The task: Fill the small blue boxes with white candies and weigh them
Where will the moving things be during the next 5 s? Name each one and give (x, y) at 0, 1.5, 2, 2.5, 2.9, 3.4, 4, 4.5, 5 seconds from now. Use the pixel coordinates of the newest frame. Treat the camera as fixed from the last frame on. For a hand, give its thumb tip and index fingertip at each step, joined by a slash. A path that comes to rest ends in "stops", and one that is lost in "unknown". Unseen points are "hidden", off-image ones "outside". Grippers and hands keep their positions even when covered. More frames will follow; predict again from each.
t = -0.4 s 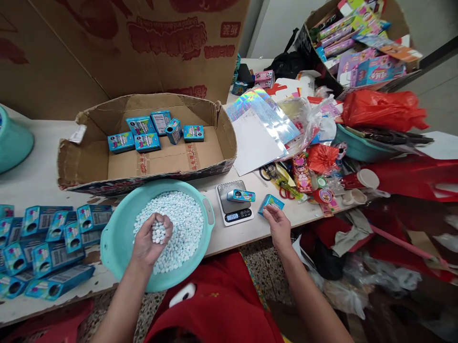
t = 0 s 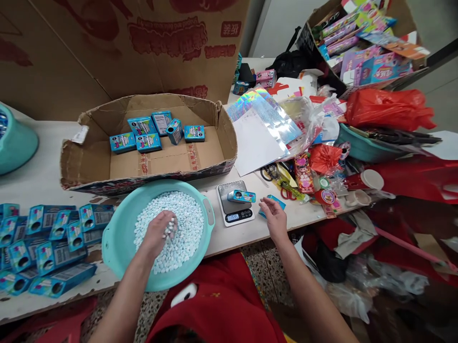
small blue candy box: (242, 196) hidden (58, 195) stops
small blue candy box: (274, 204) (264, 214) (197, 262) (195, 237) (194, 237) (155, 263) (158, 264) (166, 262) (167, 258)
right hand: (263, 204)/(264, 199) (268, 204)/(266, 198) (205, 237)/(196, 227) (196, 238)/(203, 223) (201, 233)/(206, 224) (161, 261)/(166, 245) (159, 262)/(161, 246) (164, 263)/(165, 245) (165, 260)/(164, 243)

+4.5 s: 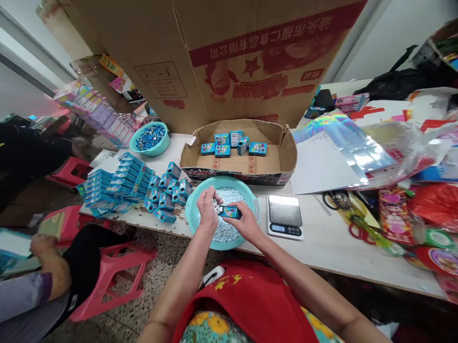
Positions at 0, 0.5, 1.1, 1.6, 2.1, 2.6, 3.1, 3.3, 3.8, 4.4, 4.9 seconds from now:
small blue candy box: (229, 212) (231, 211) (236, 209) (237, 209) (228, 214) (227, 210) (224, 208) (223, 206) (229, 203) (240, 205) (292, 203)
left hand: (213, 187)/(216, 193) (217, 190)/(220, 194) (220, 208)/(216, 205) (216, 196)/(217, 202) (207, 186)/(210, 192) (208, 186)/(210, 192) (207, 183)/(208, 189) (209, 182)/(210, 189) (213, 178)/(211, 185) (224, 198)/(222, 197) (246, 145)/(243, 136)
right hand: (225, 217)/(227, 207) (226, 215)/(227, 205) (231, 212)/(234, 202) (232, 211)/(235, 203) (223, 215)/(224, 206) (220, 212)/(221, 203) (218, 210)/(221, 200) (219, 209)/(222, 199) (228, 204)/(230, 194) (239, 204)/(242, 195) (288, 200)/(295, 197)

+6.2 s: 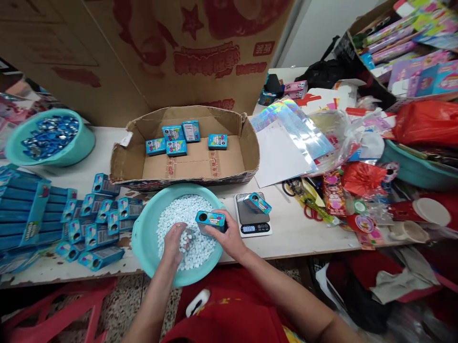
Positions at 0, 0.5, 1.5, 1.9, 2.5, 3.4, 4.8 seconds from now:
small blue candy box: (212, 221) (188, 239) (188, 238) (189, 236) (207, 222) (194, 238) (193, 232)
left hand: (186, 223)/(186, 226) (155, 220)/(157, 223) (158, 218)/(163, 225) (160, 221)/(165, 228) (211, 244)/(210, 233) (159, 216)/(160, 218) (160, 216)/(167, 218)
right hand: (208, 227)/(213, 214) (180, 249)/(181, 235) (178, 248)/(178, 234) (179, 247)/(180, 233) (195, 233)/(199, 216) (184, 246)/(185, 233) (185, 243)/(188, 228)

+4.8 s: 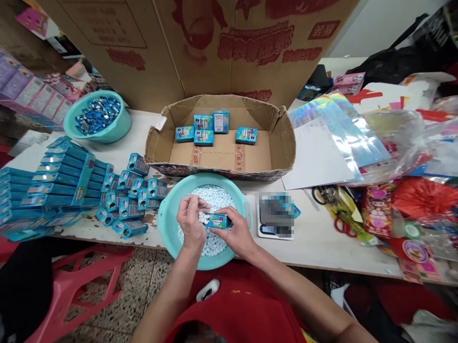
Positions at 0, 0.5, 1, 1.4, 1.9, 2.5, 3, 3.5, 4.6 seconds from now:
small blue candy box: (286, 207) (286, 207) (286, 207) (286, 207) (286, 205) (218, 222) (219, 222) (276, 215) (281, 207)
small blue candy box: (216, 221) (216, 224) (234, 230) (326, 236) (320, 231) stops
small blue candy box: (246, 135) (246, 135) (246, 135) (246, 135) (246, 135) (246, 135) (246, 135) (246, 135) (255, 132)
left hand: (193, 200)/(198, 202) (197, 202)/(202, 205) (207, 203)/(206, 202) (229, 225)/(226, 224) (209, 207)/(210, 210) (192, 197)/(195, 206) (200, 194)/(203, 205) (218, 222)/(213, 213) (269, 134)/(258, 128)
right hand: (212, 230)/(216, 216) (214, 233)/(219, 219) (238, 243)/(244, 226) (333, 238)/(344, 236) (288, 215)/(306, 204) (213, 229)/(216, 217) (217, 228)/(220, 216) (277, 220)/(283, 211) (322, 268)/(326, 259)

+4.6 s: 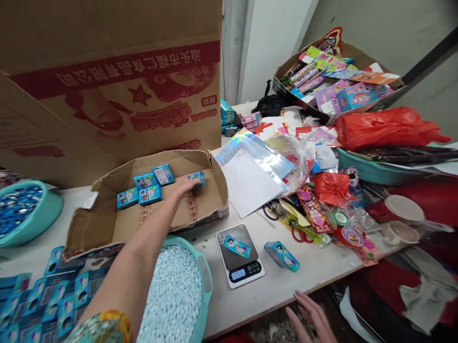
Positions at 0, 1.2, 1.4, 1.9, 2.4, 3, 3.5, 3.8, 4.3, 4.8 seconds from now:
small blue candy box: (195, 178) outside outside (189, 336) (192, 324) (168, 324) (168, 317) (166, 319) (163, 315) (165, 310)
left hand: (200, 181)/(193, 177) (161, 280)/(152, 267) (187, 275)/(181, 262) (176, 319)/(175, 318) (139, 293)/(147, 297) (103, 313)/(115, 320) (111, 309)/(119, 319) (107, 311)/(116, 317) (105, 310)/(115, 314) (102, 309)/(115, 307)
right hand: (290, 311)/(290, 296) outside/(182, 331) outside/(183, 336) outside/(183, 333) outside/(184, 318) outside/(146, 332) outside/(147, 328) outside/(146, 328) outside/(143, 330) outside/(152, 319)

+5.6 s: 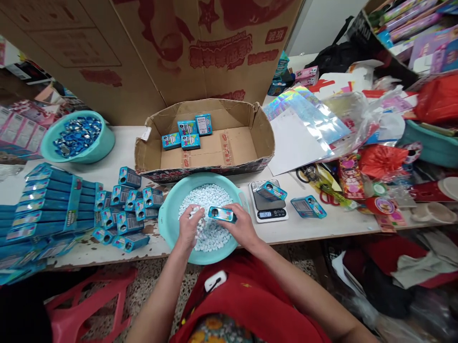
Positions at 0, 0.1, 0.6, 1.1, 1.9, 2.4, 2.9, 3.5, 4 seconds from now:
small blue candy box: (222, 214) (219, 218) (220, 218) (222, 222) (225, 219) (223, 220) (224, 220) (265, 244) (304, 244)
left hand: (204, 209)/(201, 210) (200, 205)/(198, 206) (199, 193)/(199, 196) (207, 191)/(208, 199) (213, 192)/(214, 200) (220, 198)/(218, 205) (208, 193)/(209, 200) (219, 207)/(216, 202) (272, 195)/(279, 181)
right hand: (219, 221)/(222, 210) (217, 224)/(218, 213) (215, 226)/(219, 213) (217, 228)/(220, 214) (218, 226)/(221, 214) (220, 226)/(221, 215) (220, 227)/(223, 213) (262, 255)/(265, 237) (300, 250)/(303, 241)

